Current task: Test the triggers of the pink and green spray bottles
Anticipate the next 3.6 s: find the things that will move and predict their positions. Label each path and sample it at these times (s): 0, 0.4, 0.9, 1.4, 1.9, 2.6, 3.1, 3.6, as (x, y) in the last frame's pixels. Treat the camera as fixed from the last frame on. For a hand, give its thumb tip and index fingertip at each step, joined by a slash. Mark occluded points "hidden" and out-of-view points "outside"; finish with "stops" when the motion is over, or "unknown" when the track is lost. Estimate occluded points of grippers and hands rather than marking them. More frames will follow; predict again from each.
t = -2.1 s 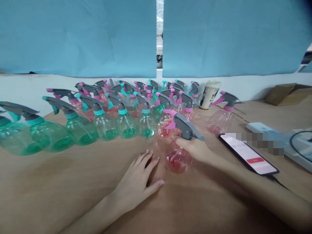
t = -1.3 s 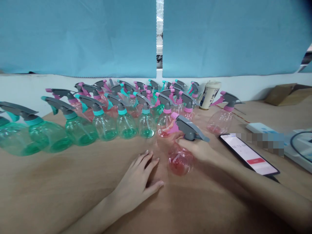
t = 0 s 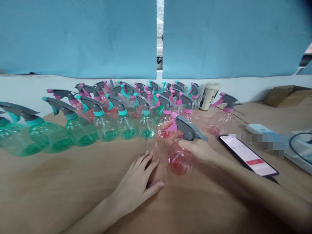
right hand: (177, 141)/(178, 137) (176, 140)/(181, 140) (176, 140)/(180, 140) (178, 140)/(175, 137) (178, 140)/(179, 139) (171, 138)/(170, 136) unknown

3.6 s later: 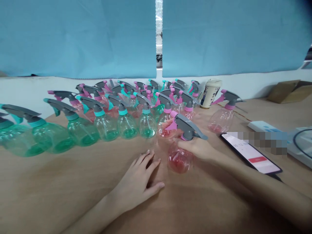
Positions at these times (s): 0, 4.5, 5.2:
left hand: (163, 185)/(161, 161) (163, 184)/(161, 161) (163, 178)/(161, 161)
right hand: (177, 140)/(181, 142) (179, 140)/(175, 134) (179, 141)/(174, 139)

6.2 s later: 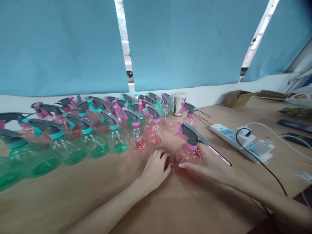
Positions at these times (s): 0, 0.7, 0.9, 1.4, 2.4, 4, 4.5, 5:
pink spray bottle with grey head: (189, 152) (174, 127) stops
pink spray bottle with grey head: (189, 119) (189, 119) (189, 119) (189, 119) (195, 119) (131, 189) (138, 178) (138, 179)
left hand: (170, 165)/(171, 158) (168, 166)/(170, 158) (168, 166)/(170, 157) (168, 165)/(170, 157) (168, 164)/(169, 155) (127, 220)/(128, 178) (127, 212)/(130, 180) (129, 212)/(131, 182)
right hand: (183, 163)/(184, 152) (173, 132)/(177, 123) (172, 130)/(177, 121) (171, 129)/(175, 120) (190, 123)/(194, 114) (121, 181)/(112, 172) (130, 168)/(127, 160) (130, 169)/(128, 166)

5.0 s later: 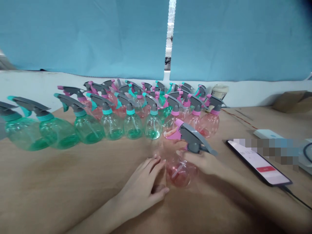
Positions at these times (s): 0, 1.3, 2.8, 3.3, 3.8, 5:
pink spray bottle with grey head: (184, 162) hidden (186, 154) stops

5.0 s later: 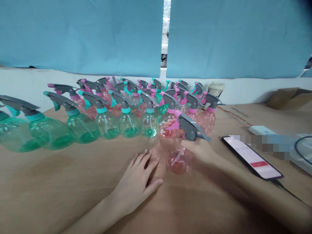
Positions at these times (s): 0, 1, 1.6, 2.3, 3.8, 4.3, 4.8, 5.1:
right hand: (180, 141)/(182, 140) (180, 141)/(184, 143) (183, 142)/(192, 142) (182, 141)/(191, 143) (182, 142)/(182, 141) unknown

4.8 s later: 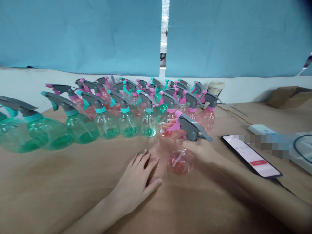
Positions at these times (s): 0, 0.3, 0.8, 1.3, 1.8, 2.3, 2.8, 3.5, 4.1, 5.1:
pink spray bottle with grey head: (182, 151) (183, 152) (183, 151) (183, 151) (183, 151) (183, 151) (183, 151) (184, 151) (197, 145) (232, 112)

